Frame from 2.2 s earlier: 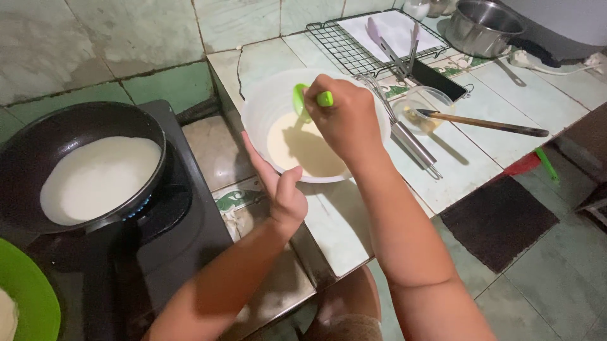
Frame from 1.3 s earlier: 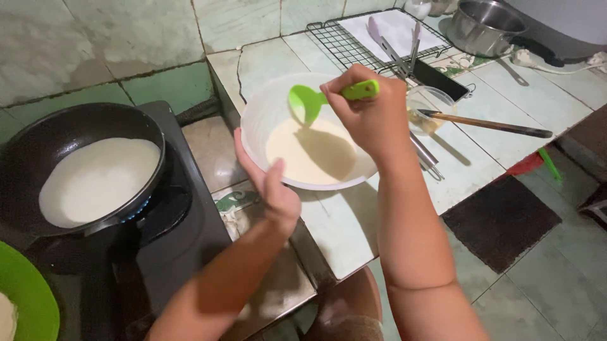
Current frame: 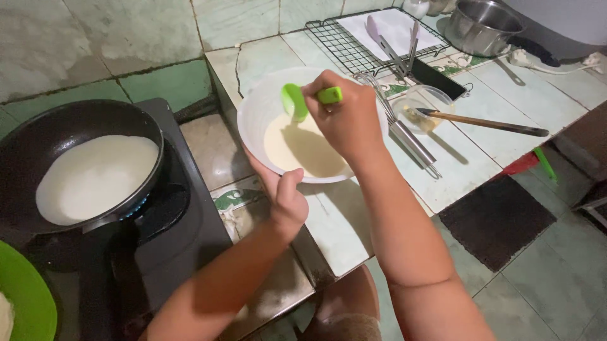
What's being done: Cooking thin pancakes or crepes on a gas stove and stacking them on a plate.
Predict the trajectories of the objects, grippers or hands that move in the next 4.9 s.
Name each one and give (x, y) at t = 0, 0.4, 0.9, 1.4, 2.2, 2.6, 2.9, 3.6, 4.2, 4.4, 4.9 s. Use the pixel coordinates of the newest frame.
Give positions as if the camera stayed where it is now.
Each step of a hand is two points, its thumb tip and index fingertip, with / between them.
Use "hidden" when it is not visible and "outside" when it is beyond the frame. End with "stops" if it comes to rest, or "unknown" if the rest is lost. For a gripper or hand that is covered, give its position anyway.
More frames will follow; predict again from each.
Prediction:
green plastic ladle: (307, 99) (305, 114) (324, 95) (309, 109) (315, 100) (305, 108) (317, 117) (306, 102) (327, 101) (322, 95) (306, 99)
left hand: (296, 175)/(251, 132) (259, 147)/(247, 105) (292, 172)/(244, 132) (262, 150)/(244, 106) (296, 176)/(245, 134) (290, 172)/(246, 124) (268, 153)/(247, 108) (292, 170)/(248, 124) (271, 155)/(238, 125) (300, 169)/(246, 133) (285, 163)/(250, 115)
right hand: (306, 96)/(312, 92) (309, 112)/(314, 109) (323, 84)/(329, 84) (308, 102)/(318, 102) (310, 95)/(319, 92) (300, 101)/(307, 101) (315, 110)/(325, 110) (301, 94)/(312, 97) (324, 87)/(337, 89) (320, 85)/(328, 84) (305, 90)/(312, 92)

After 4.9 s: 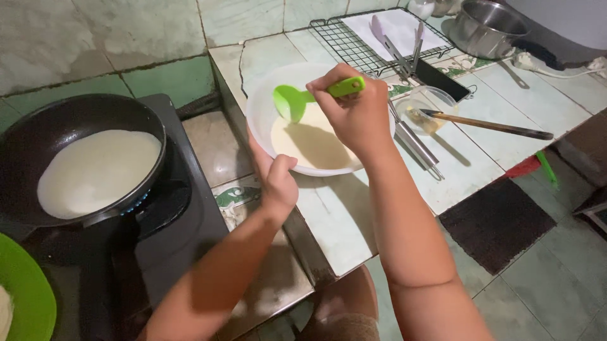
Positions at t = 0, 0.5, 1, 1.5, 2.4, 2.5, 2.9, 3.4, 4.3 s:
green plastic ladle: (313, 96) (335, 104) (315, 101) (325, 117) (316, 110) (320, 114) (336, 94) (313, 106) (314, 99)
left hand: (290, 160)/(255, 112) (250, 138)/(242, 110) (291, 167)/(252, 121) (264, 144)/(249, 104) (268, 152)/(247, 101) (263, 145)/(249, 97) (299, 174)/(246, 130) (285, 168)/(250, 117) (284, 162)/(252, 118)
right hand: (312, 87)/(319, 88) (335, 95)/(345, 92) (310, 93)/(319, 94) (323, 112)/(331, 108) (315, 105)/(326, 103) (321, 109)/(330, 106) (334, 80)/(343, 82) (311, 99)/(318, 98) (313, 90)/(321, 90)

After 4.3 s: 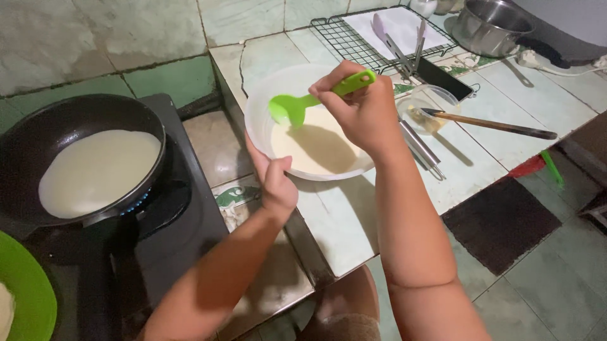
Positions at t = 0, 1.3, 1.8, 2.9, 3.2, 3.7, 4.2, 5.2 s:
green plastic ladle: (316, 99) (339, 98) (370, 104) (348, 98) (354, 100) (360, 98) (344, 109) (344, 109)
thin cooked crepe: (5, 313) (5, 313) (5, 313) (5, 313) (5, 313) (5, 313) (5, 313) outside
left hand: (286, 162)/(254, 118) (269, 144)/(252, 110) (268, 140)/(255, 115) (255, 171)/(244, 138) outside outside outside outside
right hand: (315, 90)/(323, 90) (343, 73)/(358, 75) (377, 71)/(392, 73) (370, 64)/(381, 69) (380, 60)/(392, 65) (399, 75)/(417, 73) unknown

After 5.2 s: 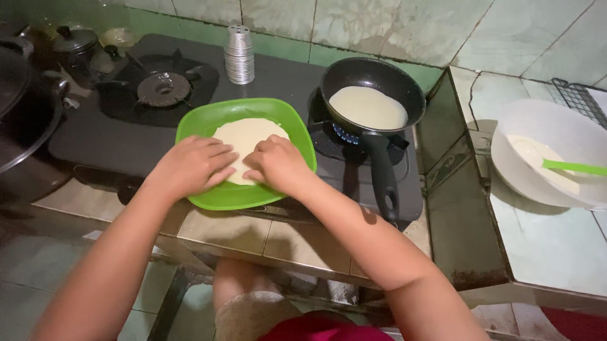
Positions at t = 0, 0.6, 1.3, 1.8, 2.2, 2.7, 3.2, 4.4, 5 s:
thin cooked crepe: (249, 149) (248, 149) (247, 146) (244, 136) (252, 116) (249, 91) (240, 96) (246, 152) (249, 156)
left hand: (232, 170)/(234, 157) (232, 174)/(234, 154) (226, 158)/(227, 143) (224, 133)/(224, 128) (237, 99)/(235, 98) (228, 65)/(226, 63) (216, 74)/(213, 73) (218, 179)/(221, 170) (252, 130)/(258, 118)
right hand: (247, 179)/(248, 164) (248, 165)/(253, 164) (251, 160)/(256, 154) (258, 134)/(262, 134) (268, 103)/(275, 105) (267, 66)/(272, 66) (255, 70)/(261, 70) (262, 176)/(261, 169) (288, 148)/(290, 138)

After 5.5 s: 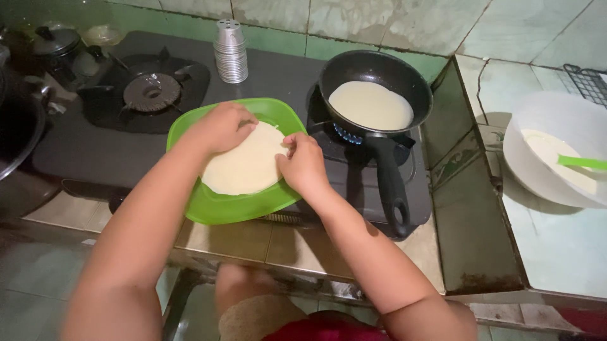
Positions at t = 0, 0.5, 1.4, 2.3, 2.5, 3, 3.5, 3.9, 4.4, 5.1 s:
thin cooked crepe: (245, 157) (243, 157) (242, 156) (227, 153) (222, 150) (224, 147) (224, 153) (237, 151) (238, 153) (238, 157)
left hand: (252, 127)/(254, 123) (252, 124)/(251, 121) (249, 132)/(249, 124) (201, 135)/(205, 134) (191, 125)/(197, 123) (203, 120)/(210, 113) (204, 125)/(214, 117) (227, 122)/(233, 115) (232, 124)/(237, 117) (229, 130)/(233, 118)
right hand: (279, 156)/(287, 142) (267, 130)/(270, 128) (254, 139)/(268, 128) (244, 136)/(243, 137) (239, 131)/(236, 134) (248, 129)/(245, 130) (248, 134)/(244, 135) (261, 128)/(259, 130) (261, 127)/(262, 129) (266, 138)/(271, 126)

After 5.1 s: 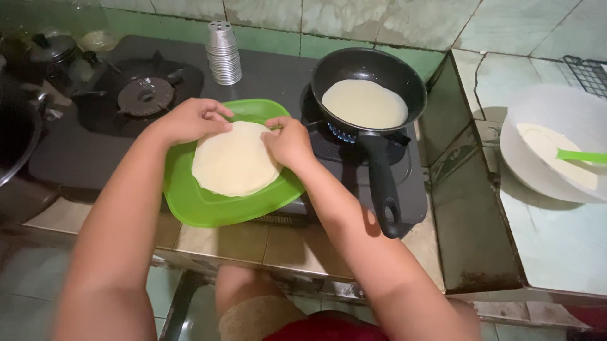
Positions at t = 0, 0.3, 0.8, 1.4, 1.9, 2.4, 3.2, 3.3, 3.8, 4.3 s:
thin cooked crepe: (236, 157) (234, 156) (234, 155) (234, 157) (236, 155) (235, 151) (216, 151) (219, 150) (235, 149) (237, 156)
left hand: (226, 130)/(231, 118) (209, 138)/(217, 121) (208, 127)/(213, 118) (235, 132)/(238, 118) (239, 127)/(237, 124) (233, 131)/(236, 116) (197, 129)/(204, 114) (202, 128)/(210, 114) (224, 128)/(231, 113) (228, 127)/(231, 117)
right hand: (264, 137)/(269, 125) (264, 144)/(270, 128) (265, 139)/(272, 126) (256, 141)/(263, 135) (261, 135)/(267, 133) (255, 145)/(263, 144) (241, 138)/(235, 136) (244, 136)/(239, 135) (260, 134)/(259, 136) (268, 143)/(272, 133)

